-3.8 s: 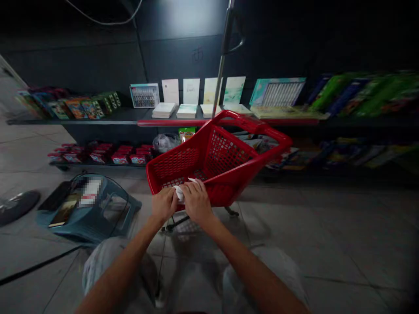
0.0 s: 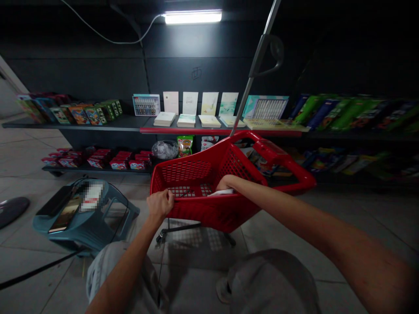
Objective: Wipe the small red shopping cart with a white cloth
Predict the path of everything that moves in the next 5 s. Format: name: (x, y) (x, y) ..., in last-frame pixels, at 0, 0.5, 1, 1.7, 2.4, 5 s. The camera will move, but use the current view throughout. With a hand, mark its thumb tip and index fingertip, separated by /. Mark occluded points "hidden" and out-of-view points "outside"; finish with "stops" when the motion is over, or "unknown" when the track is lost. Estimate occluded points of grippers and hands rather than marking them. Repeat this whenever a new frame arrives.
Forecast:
small red shopping cart: (213, 185) (213, 184) (212, 184) (210, 175) (209, 168) (209, 163)
white cloth: hidden (226, 190) (215, 189) (230, 170) (239, 178) (205, 196)
left hand: (170, 192)/(168, 198) (169, 192)/(167, 198) (168, 191)/(166, 198) (171, 183)/(168, 192) (182, 186)/(175, 191) (200, 199)/(199, 202)

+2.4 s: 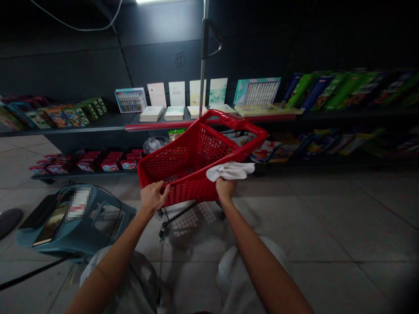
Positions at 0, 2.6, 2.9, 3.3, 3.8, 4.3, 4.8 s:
white cloth: (229, 171) (192, 195) (187, 190) (197, 167) (215, 158) (228, 162) (220, 172)
left hand: (168, 186)/(162, 191) (185, 199)/(186, 202) (184, 196)/(184, 200) (171, 185)/(168, 178) (166, 187)/(164, 177) (160, 184)/(158, 174) (154, 184)/(153, 171)

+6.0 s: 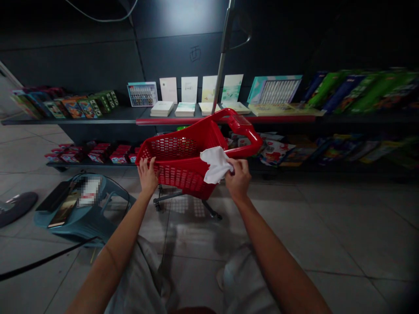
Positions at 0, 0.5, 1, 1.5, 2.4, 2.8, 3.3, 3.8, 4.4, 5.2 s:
white cloth: (216, 164) (202, 173) (186, 191) (198, 173) (218, 161) (199, 180) (200, 204) (197, 177) (197, 179) (203, 166)
left hand: (160, 169)/(154, 158) (157, 166)/(152, 154) (171, 171)/(171, 154) (171, 173)/(170, 154) (171, 177)/(169, 157) (172, 176)/(169, 157) (171, 177)/(169, 157) (171, 177)/(168, 157) (172, 179)/(169, 158) (173, 180)/(170, 159)
right hand: (227, 170)/(223, 161) (218, 173)/(210, 168) (193, 193)/(189, 185) (206, 177)/(201, 171) (227, 168)/(222, 162) (209, 183)/(203, 180) (207, 199)/(203, 199) (205, 179)/(199, 176) (205, 183)/(198, 180) (213, 173)/(209, 165)

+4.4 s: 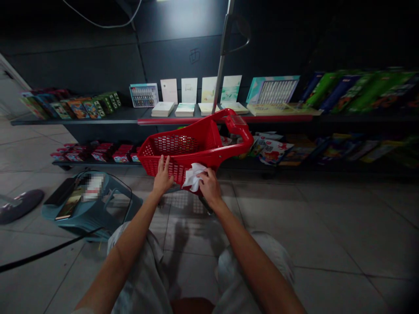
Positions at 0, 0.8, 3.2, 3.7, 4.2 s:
white cloth: (194, 176) (199, 163) (197, 164) (204, 161) (192, 178)
right hand: (202, 179)/(196, 177) (209, 169)/(205, 162) (207, 169)/(208, 158) (212, 166)/(211, 155) (200, 181)/(198, 175)

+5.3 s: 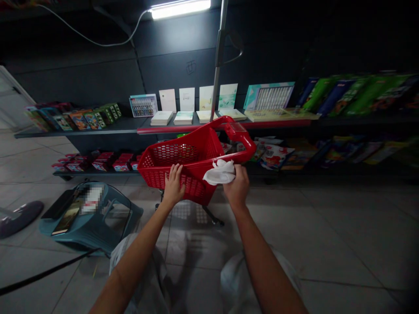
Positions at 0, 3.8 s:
white cloth: (220, 173) (205, 185)
right hand: (227, 173)/(228, 168) (208, 190)/(211, 187)

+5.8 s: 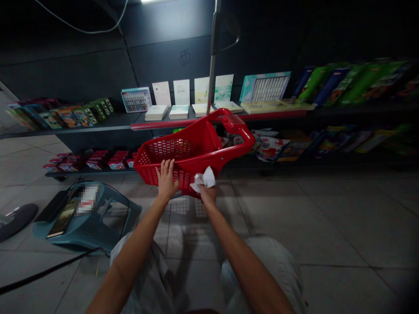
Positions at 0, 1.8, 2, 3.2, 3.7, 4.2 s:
small red shopping cart: (192, 156) hidden (183, 159) (178, 165) stops
white cloth: hidden (180, 182) (194, 171) (213, 147) (193, 163) (209, 163)

